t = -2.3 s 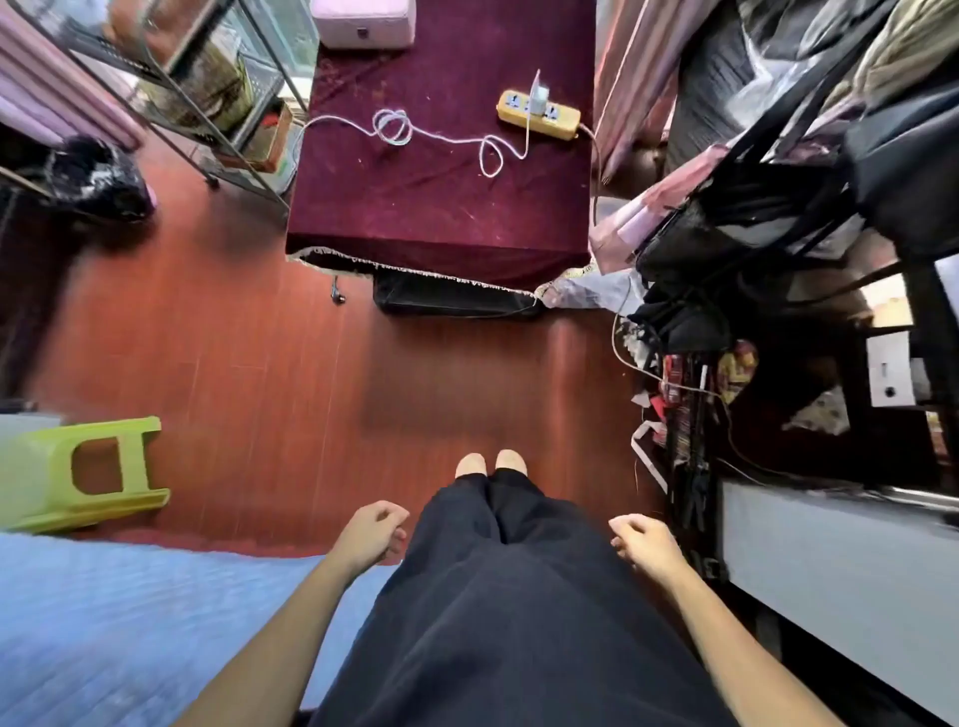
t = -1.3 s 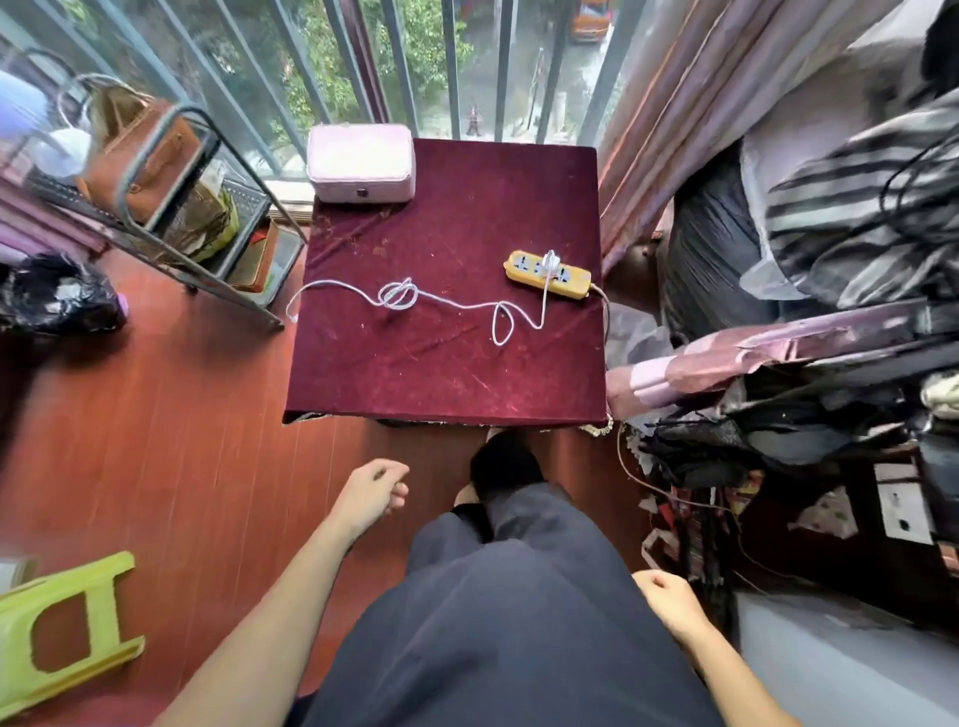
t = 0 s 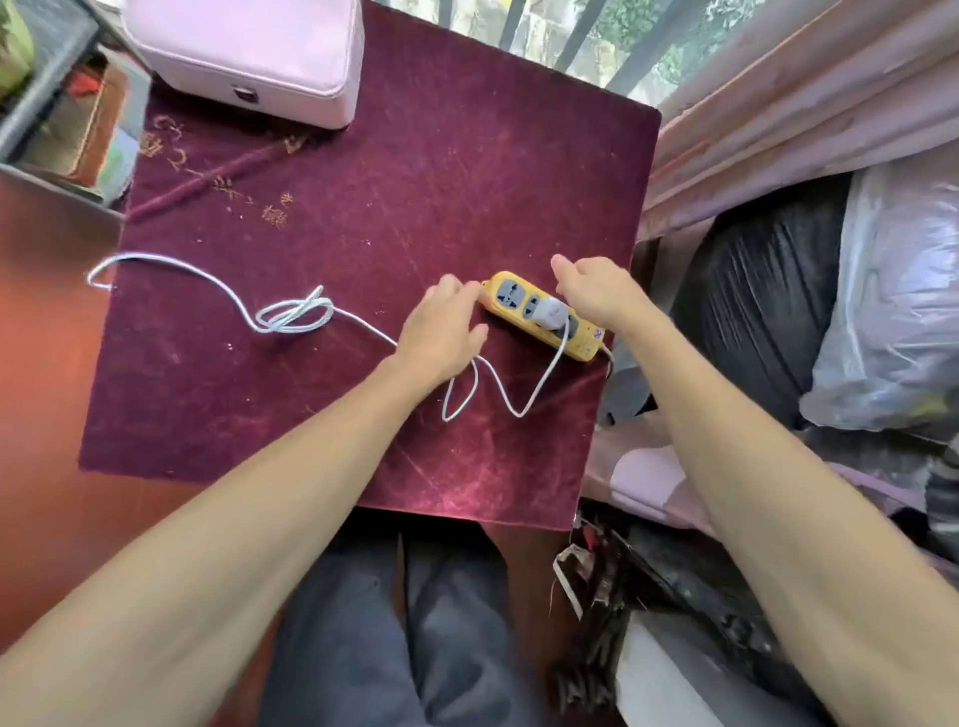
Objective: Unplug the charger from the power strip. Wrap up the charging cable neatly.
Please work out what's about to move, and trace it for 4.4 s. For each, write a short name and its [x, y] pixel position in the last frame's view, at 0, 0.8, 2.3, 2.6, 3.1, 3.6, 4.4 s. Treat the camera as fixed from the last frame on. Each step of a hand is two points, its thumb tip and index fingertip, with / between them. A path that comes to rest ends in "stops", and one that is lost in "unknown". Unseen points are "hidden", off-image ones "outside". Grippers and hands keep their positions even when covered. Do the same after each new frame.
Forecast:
white charger plug: [550, 313] hidden [537, 312] [557, 318] outside outside outside
white charging cable: [330, 310] [330, 310] [330, 310] [328, 308] [281, 490] [215, 587] [260, 553]
left hand: [481, 329]/[483, 302] [523, 323]/[526, 278] [528, 320]/[526, 277] [513, 300]/[511, 256] [490, 723]/[508, 667] outside outside
right hand: [558, 258]/[560, 302] [528, 319]/[545, 302] [522, 317]/[554, 295] [549, 338]/[568, 325] outside outside outside

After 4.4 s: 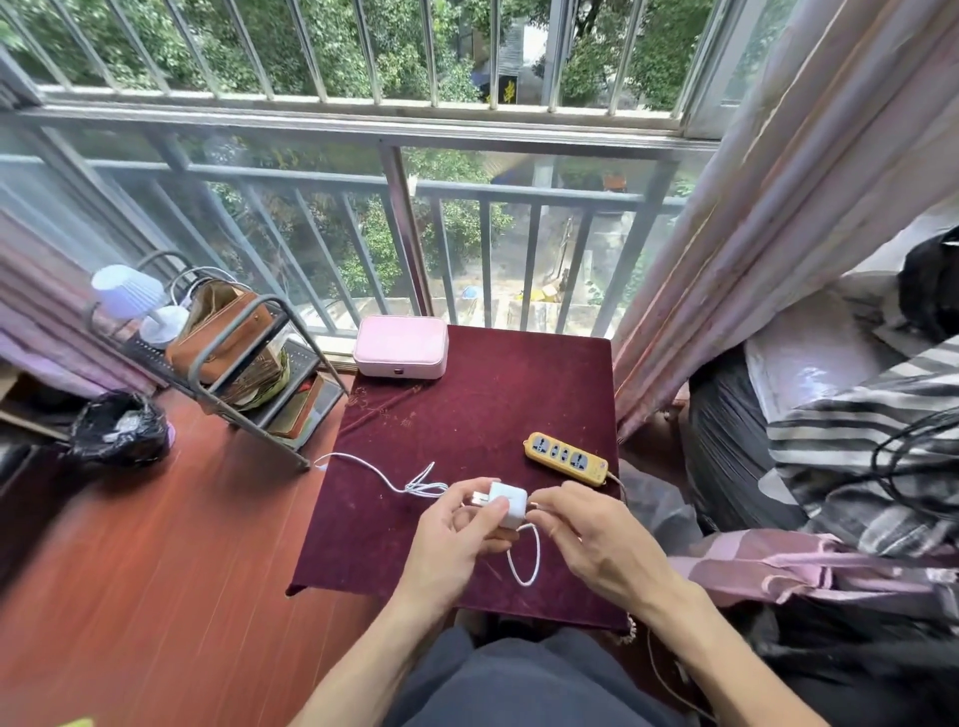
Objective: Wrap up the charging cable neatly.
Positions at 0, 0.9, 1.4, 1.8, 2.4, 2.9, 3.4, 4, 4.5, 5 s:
white charger plug: [508, 502] [381, 540] stops
white charging cable: [432, 489] [437, 480] [432, 474] [435, 489] [442, 361] [469, 444] [471, 426] [459, 251] [448, 226] [492, 253]
left hand: [501, 505]/[499, 488] [388, 550]/[378, 541] [472, 471]/[512, 518] [515, 510]/[537, 508] [346, 414]/[355, 405] [428, 261]/[473, 245] [507, 332]/[500, 369] [428, 413]/[428, 428] [371, 468]/[382, 479] [294, 424]/[313, 434]
right hand: [533, 514]/[527, 503] [478, 529]/[471, 527] [501, 529]/[467, 524] [540, 549]/[522, 528] [504, 226]/[508, 259] [462, 295]/[488, 325] [494, 289]/[506, 299] [495, 71]/[492, 65] outside [542, 49]/[547, 92]

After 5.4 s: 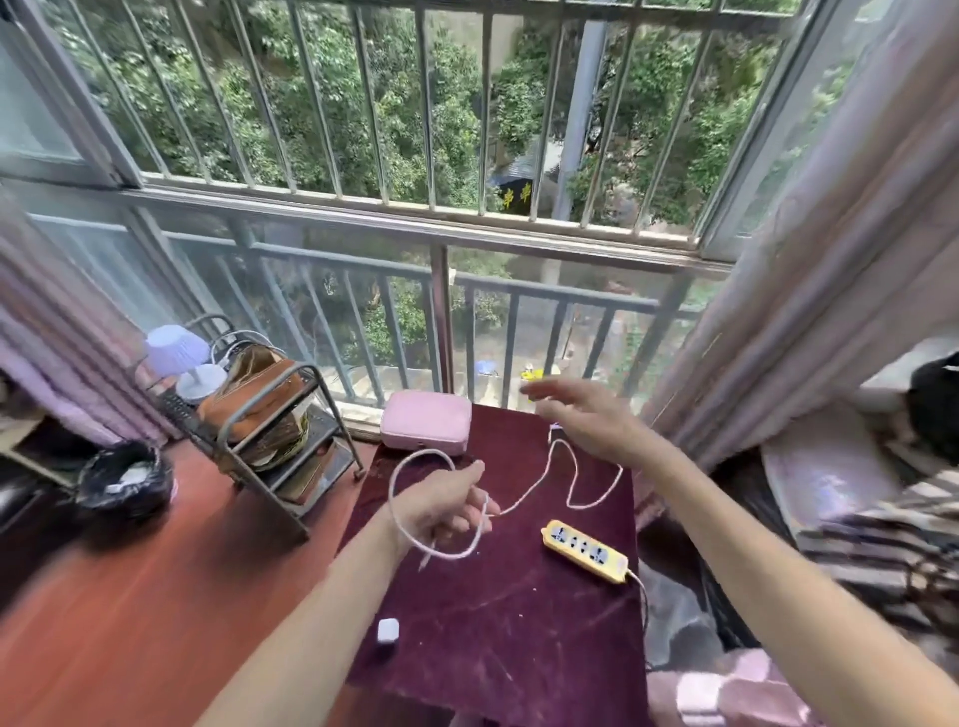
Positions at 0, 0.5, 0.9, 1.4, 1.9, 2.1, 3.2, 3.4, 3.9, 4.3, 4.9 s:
white charging cable: [502, 511] [488, 610] [479, 631] [561, 582] [543, 628] [612, 571] [552, 534] [558, 544] [518, 527] [509, 562] [563, 522]
left hand: [480, 463]/[494, 515] [468, 453]/[482, 483] [442, 444]/[440, 462] [567, 558]/[595, 574] [595, 530]/[603, 537] [594, 480]/[622, 462] [562, 457]/[646, 593] [616, 489]/[648, 581] [574, 503]/[599, 476] [553, 473]/[577, 485] [561, 473]/[627, 588]
right hand: [538, 411]/[517, 397] [465, 580]/[471, 560] [433, 577]/[465, 541] [572, 438]/[557, 423] [588, 575]/[581, 554] [501, 554]/[495, 566] [570, 459]/[560, 449] [578, 462]/[562, 454] [526, 537]/[522, 570] [510, 612]/[538, 621] [573, 471]/[564, 469]

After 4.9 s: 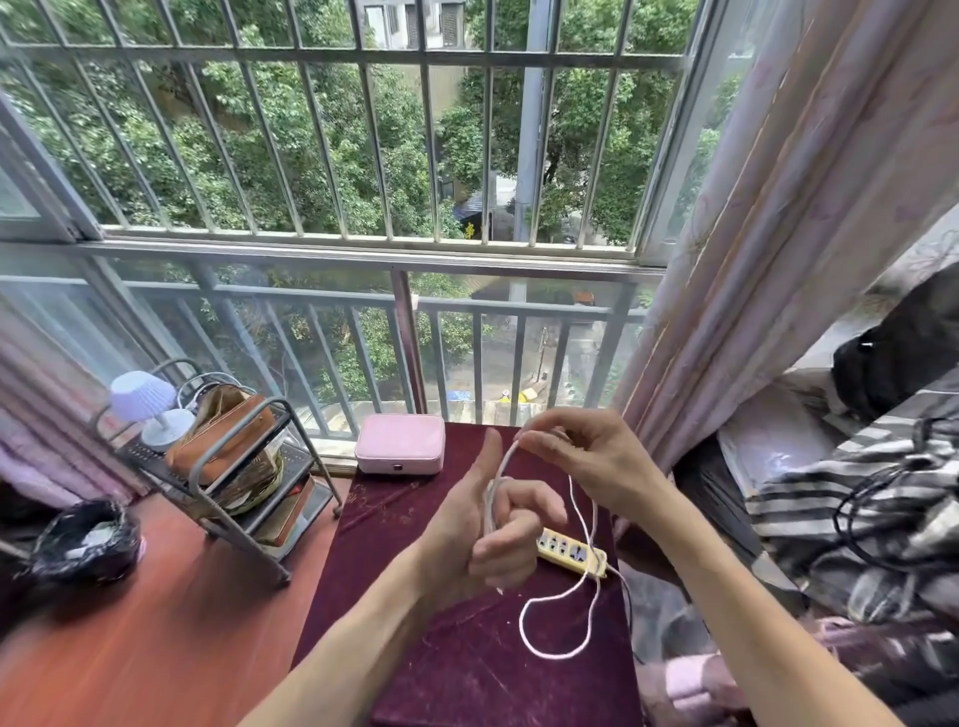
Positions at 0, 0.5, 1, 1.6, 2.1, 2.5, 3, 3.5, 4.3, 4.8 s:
white charging cable: [517, 487] [523, 560] [556, 503] [543, 501] [484, 504] [509, 486] [547, 468] [491, 478] [549, 465] [568, 472]
left hand: [511, 443]/[573, 531] [554, 491]/[570, 532] [509, 453]/[493, 505] [538, 427]/[546, 482] [502, 453]/[515, 436] [506, 441]/[557, 502] [534, 422]/[534, 466] [515, 439]/[523, 433] [529, 420]/[526, 464] [572, 450]/[576, 476]
right hand: [523, 444]/[517, 445] [506, 481]/[486, 498] [528, 484]/[523, 488] [515, 456]/[495, 463] [503, 523]/[524, 527] [524, 434]/[523, 439] [512, 462]/[495, 460] [507, 535]/[527, 546] [536, 411]/[534, 415] unknown

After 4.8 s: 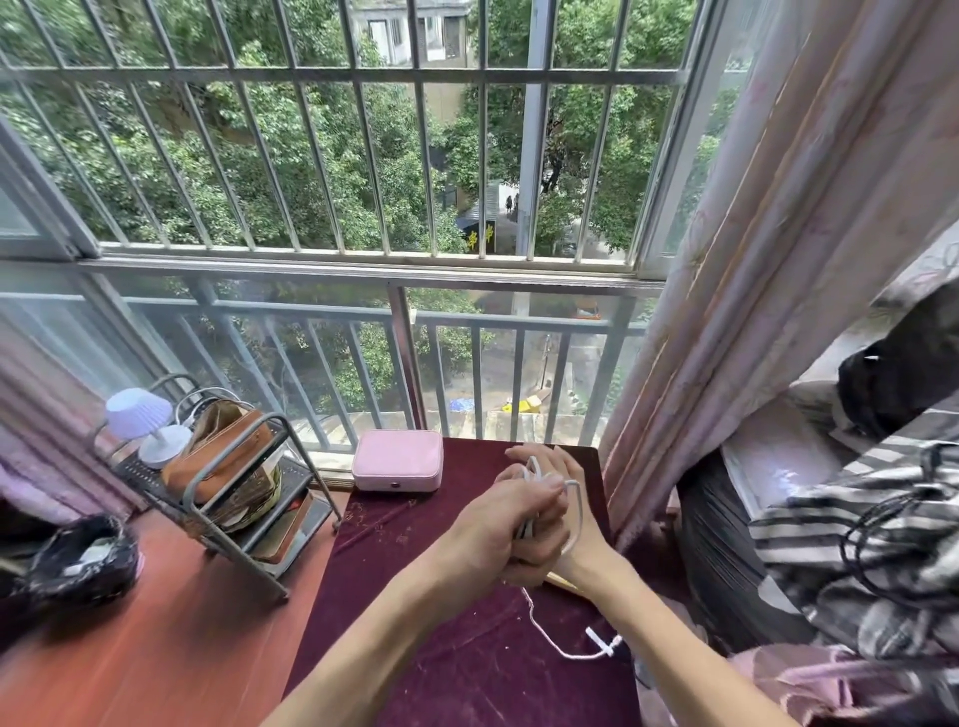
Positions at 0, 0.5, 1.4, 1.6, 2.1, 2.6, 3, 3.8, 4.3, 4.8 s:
white charging cable: [557, 510] [516, 457] [482, 461] [479, 489] [475, 509] [423, 459] [449, 490] [398, 509] [442, 515] [479, 530]
left hand: [562, 486]/[565, 514] [544, 443]/[551, 487] [463, 471]/[469, 499] [473, 471]/[480, 503] [467, 514]/[473, 550] [392, 466]/[401, 491] [314, 494]/[314, 500] [426, 505]/[441, 515] [462, 518]/[477, 517] [468, 481]/[491, 541]

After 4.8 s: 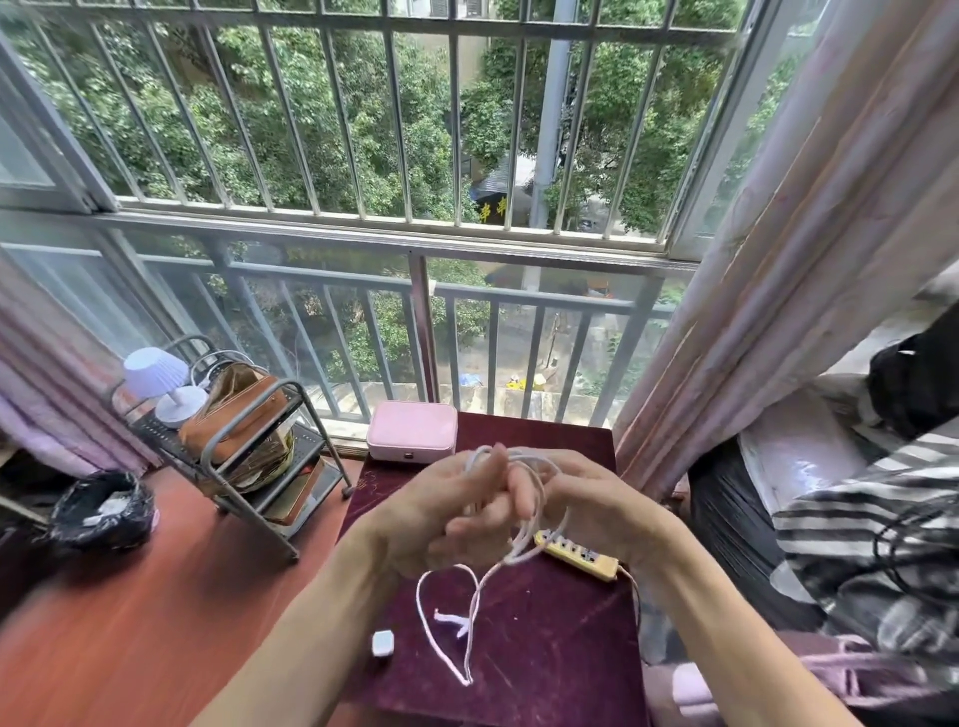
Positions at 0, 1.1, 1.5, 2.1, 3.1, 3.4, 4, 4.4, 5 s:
white charging cable: [524, 510] [556, 479] [549, 502] [543, 474] [500, 433] [536, 466] [566, 520] [576, 523] [583, 481]
left hand: [520, 460]/[542, 523] [533, 469]/[568, 513] [577, 466]/[584, 526] [551, 469]/[586, 491] [542, 418]/[560, 422] [568, 477]/[587, 500] [564, 442]/[553, 547] [567, 470]/[598, 553] [553, 424]/[591, 461]
right hand: [520, 494]/[473, 474] [512, 433]/[550, 401] [531, 474]/[511, 428] [526, 447]/[505, 441] [519, 511]/[512, 526] [543, 525]/[547, 521] [562, 584]/[512, 500] [569, 494]/[549, 491] [568, 442]/[540, 449]

